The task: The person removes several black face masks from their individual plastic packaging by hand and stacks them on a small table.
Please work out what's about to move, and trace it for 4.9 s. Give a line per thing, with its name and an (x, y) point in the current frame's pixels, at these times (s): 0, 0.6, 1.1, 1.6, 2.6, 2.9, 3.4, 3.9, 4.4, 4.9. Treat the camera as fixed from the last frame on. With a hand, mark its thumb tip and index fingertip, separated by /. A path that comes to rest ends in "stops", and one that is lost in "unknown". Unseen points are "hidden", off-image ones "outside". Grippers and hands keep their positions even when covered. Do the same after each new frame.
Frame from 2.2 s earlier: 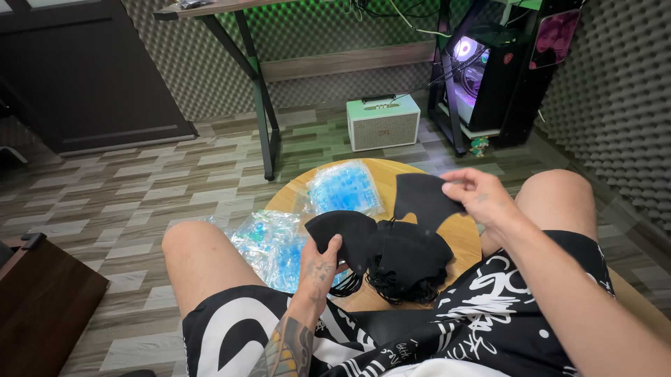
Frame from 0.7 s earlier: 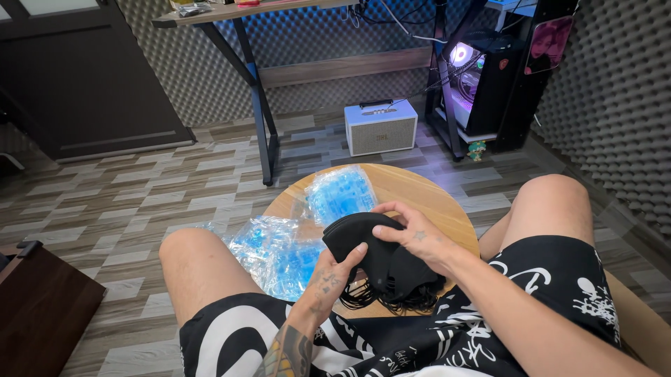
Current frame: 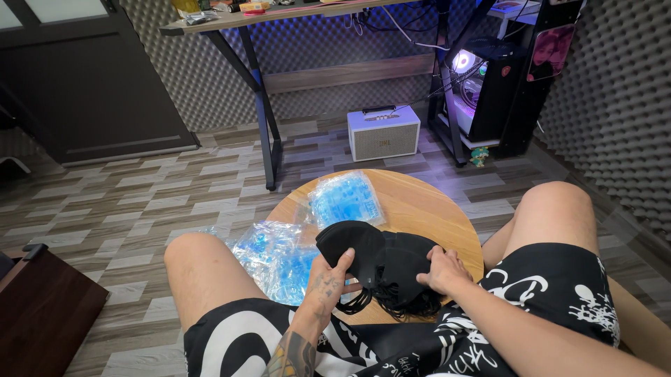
stack of black face masks: (352, 245) (349, 246) (345, 242) (348, 239) (366, 241) (364, 244) (354, 242) (353, 243) (352, 244) (340, 241)
black face mask: (409, 258) (406, 258) (419, 220) (368, 237) (371, 239) hidden hidden hidden hidden hidden
black face mask: hidden hidden hidden hidden hidden hidden (412, 258) (412, 258) (418, 248) (379, 230)
left hand: (352, 248)/(354, 243) (349, 248)/(349, 240) (340, 244)/(344, 241) (335, 225)/(363, 230) (373, 250)/(379, 247) (371, 250)/(379, 252) (360, 247)/(365, 260) (359, 246)/(366, 258) (358, 246)/(363, 247) (353, 243)/(355, 236)
right hand: (419, 276)/(431, 259) (424, 268)/(429, 263) (445, 216)/(448, 212) (394, 229)/(395, 229) (389, 242)/(388, 230) (396, 233)/(390, 230) (427, 254)/(434, 245) (432, 268)/(441, 254) (435, 240)/(440, 242) (399, 215)/(398, 208)

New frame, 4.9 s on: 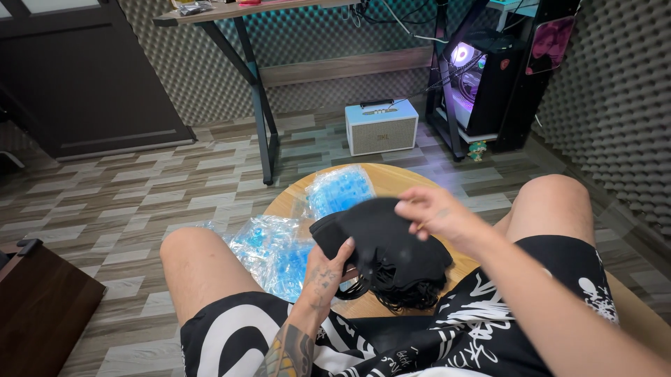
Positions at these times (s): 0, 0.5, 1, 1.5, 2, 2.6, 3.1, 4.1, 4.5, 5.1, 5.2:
stack of black face masks: (338, 235) (351, 231) (364, 211) (376, 210) (376, 197) (385, 188) (439, 196) (426, 219) (424, 225) (358, 285) (350, 290)
black face mask: (377, 224) (359, 229) hidden hidden hidden hidden hidden hidden hidden hidden hidden
clear plastic bag: hidden hidden hidden hidden hidden hidden hidden (313, 267) (314, 268) (322, 254) (322, 250)
left hand: (351, 237)/(353, 230) (356, 223)/(354, 224) (378, 201)/(368, 206) (369, 171)/(370, 151) (373, 166)/(382, 155) (399, 191)/(380, 184) (352, 270)/(337, 270) (289, 271)/(289, 265) (284, 270)/(281, 269) (300, 235)/(300, 244) (301, 236)/(300, 244)
right hand: (397, 208)/(396, 202) (380, 218)/(399, 213) (364, 207)/(390, 207) (389, 203)/(372, 213) (382, 198)/(363, 209) (391, 190)/(395, 173) (443, 183)/(449, 187) (423, 201)/(431, 206) (419, 211)/(425, 216) (356, 292)/(351, 276) (353, 299)/(350, 291)

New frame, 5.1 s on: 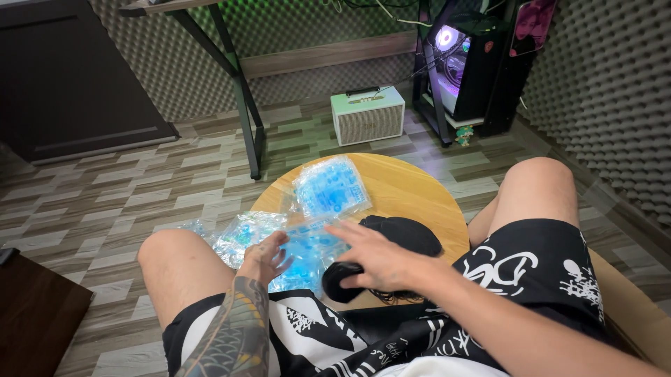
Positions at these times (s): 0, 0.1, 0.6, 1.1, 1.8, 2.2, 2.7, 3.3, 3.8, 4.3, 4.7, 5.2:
stack of black face masks: (344, 281) (336, 286) (352, 201) (383, 154) (400, 173) (421, 157) (408, 101) (421, 159) (452, 127) (426, 105) (407, 142) (388, 189)
clear plastic bag: (309, 249) (308, 246) (321, 201) (339, 148) (350, 130) (358, 173) (352, 195) (364, 193) (354, 177) (369, 177) (378, 202) (377, 210)
left hand: (286, 232)/(287, 240) (287, 232)/(286, 240) (289, 251)/(290, 244) (291, 255)/(278, 249) (306, 150)/(310, 148) (312, 138)/(311, 144) (349, 134)/(343, 135) (332, 122)/(335, 137) (352, 151)/(348, 151) (377, 158)/(374, 144) (382, 164)/(373, 147) (373, 181)/(365, 156)
right hand: (342, 288)/(337, 272) (340, 295)/(337, 287) (344, 203)/(362, 206) (376, 145)/(374, 143) (407, 154)/(402, 165) (425, 146)/(420, 146) (408, 89)/(399, 89) (419, 147)/(405, 161) (448, 119)/(428, 128) (419, 88)/(408, 103) (396, 144)/(397, 145) (383, 177)/(370, 174)

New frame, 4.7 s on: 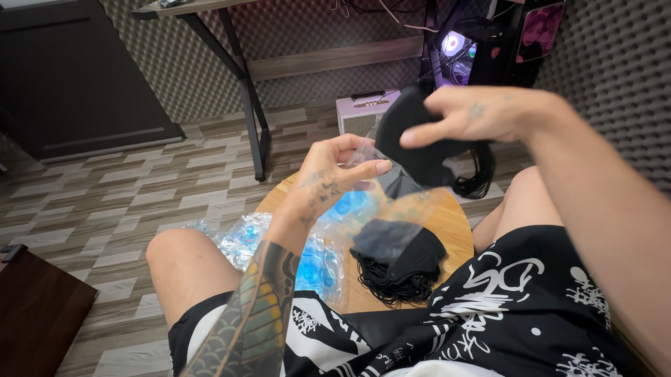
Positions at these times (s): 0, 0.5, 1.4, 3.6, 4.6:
stack of black face masks: (416, 145) (396, 191) (378, 217) (666, 281) hidden
clear plastic bag: (386, 204) (384, 212) (381, 215) (669, 290) hidden
left hand: (391, 166)/(381, 149) (381, 182)/(373, 158) (400, 194)/(384, 146) (374, 217)/(377, 213) (381, 236)/(382, 234)
right hand: (406, 146)/(406, 147) (391, 179)/(378, 176) (374, 193)/(373, 202) (664, 285)/(662, 277) (640, 297)/(636, 303)

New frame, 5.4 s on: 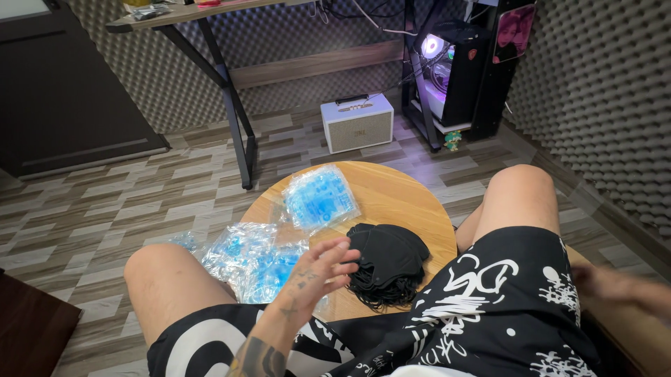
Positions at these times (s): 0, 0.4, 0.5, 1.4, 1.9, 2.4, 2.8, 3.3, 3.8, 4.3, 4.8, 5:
black face mask: (396, 247) (396, 247) (396, 247) (390, 236) (339, 234) (311, 235) (314, 237) (315, 240) (318, 234) stops
black face mask: hidden hidden hidden hidden hidden (386, 248) (386, 248) (393, 241) (392, 206) (343, 230) (335, 229) (333, 230)
left hand: (347, 241)/(350, 242) (317, 232)/(320, 233) (316, 235)/(317, 235) (321, 252)/(319, 251) (343, 236)/(342, 235) (315, 233)/(321, 234) (319, 237)/(322, 236) (321, 239)/(325, 238) (313, 235)/(317, 233) (308, 223)/(334, 221) (323, 232)/(339, 231) (331, 236)/(344, 236)
right hand: (605, 241)/(604, 236) (482, 150)/(477, 148) (433, 184)/(432, 182) (405, 238)/(412, 229) (363, 225)/(359, 222) (397, 246)/(406, 239) (401, 262)/(415, 240) (407, 251)/(411, 250) (415, 206)/(415, 198) (361, 211)/(363, 213) (357, 217)/(354, 215) (356, 219)/(355, 218)

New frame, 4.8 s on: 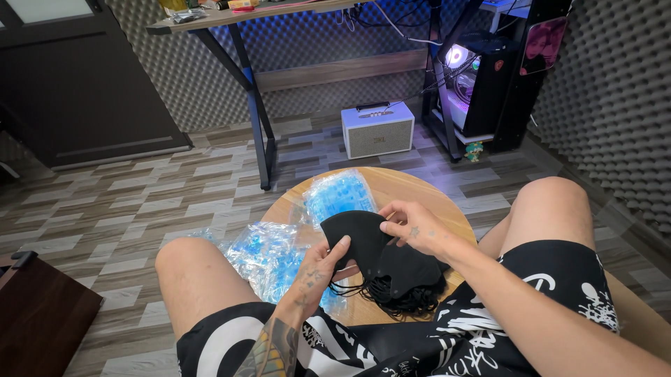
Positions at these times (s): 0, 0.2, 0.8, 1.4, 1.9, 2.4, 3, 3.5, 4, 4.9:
black face mask: (351, 237) (351, 238) (346, 236) (345, 239) (342, 240) (343, 238) (333, 236) (326, 241) (345, 240) (345, 237)
black face mask: hidden hidden (403, 257) (403, 257) (403, 257) (418, 221) (363, 233) (385, 243) (358, 238) hidden
left hand: (349, 238)/(364, 237) (356, 243)/(368, 243) (346, 241)/(355, 240) (350, 241)/(351, 243) (347, 239)/(346, 239) (340, 238)/(345, 239) (329, 235)/(333, 237) (323, 242)/(320, 245) (350, 231)/(361, 231) (344, 238)/(348, 237)
right hand: (381, 224)/(377, 222) (380, 226)/(379, 226) (414, 270)/(429, 254) (414, 280)/(429, 261) (425, 257)/(426, 254) (438, 210)/(434, 208) (374, 220)/(367, 218) (394, 226)/(387, 227) (372, 222)/(373, 215) (412, 256)/(424, 244)

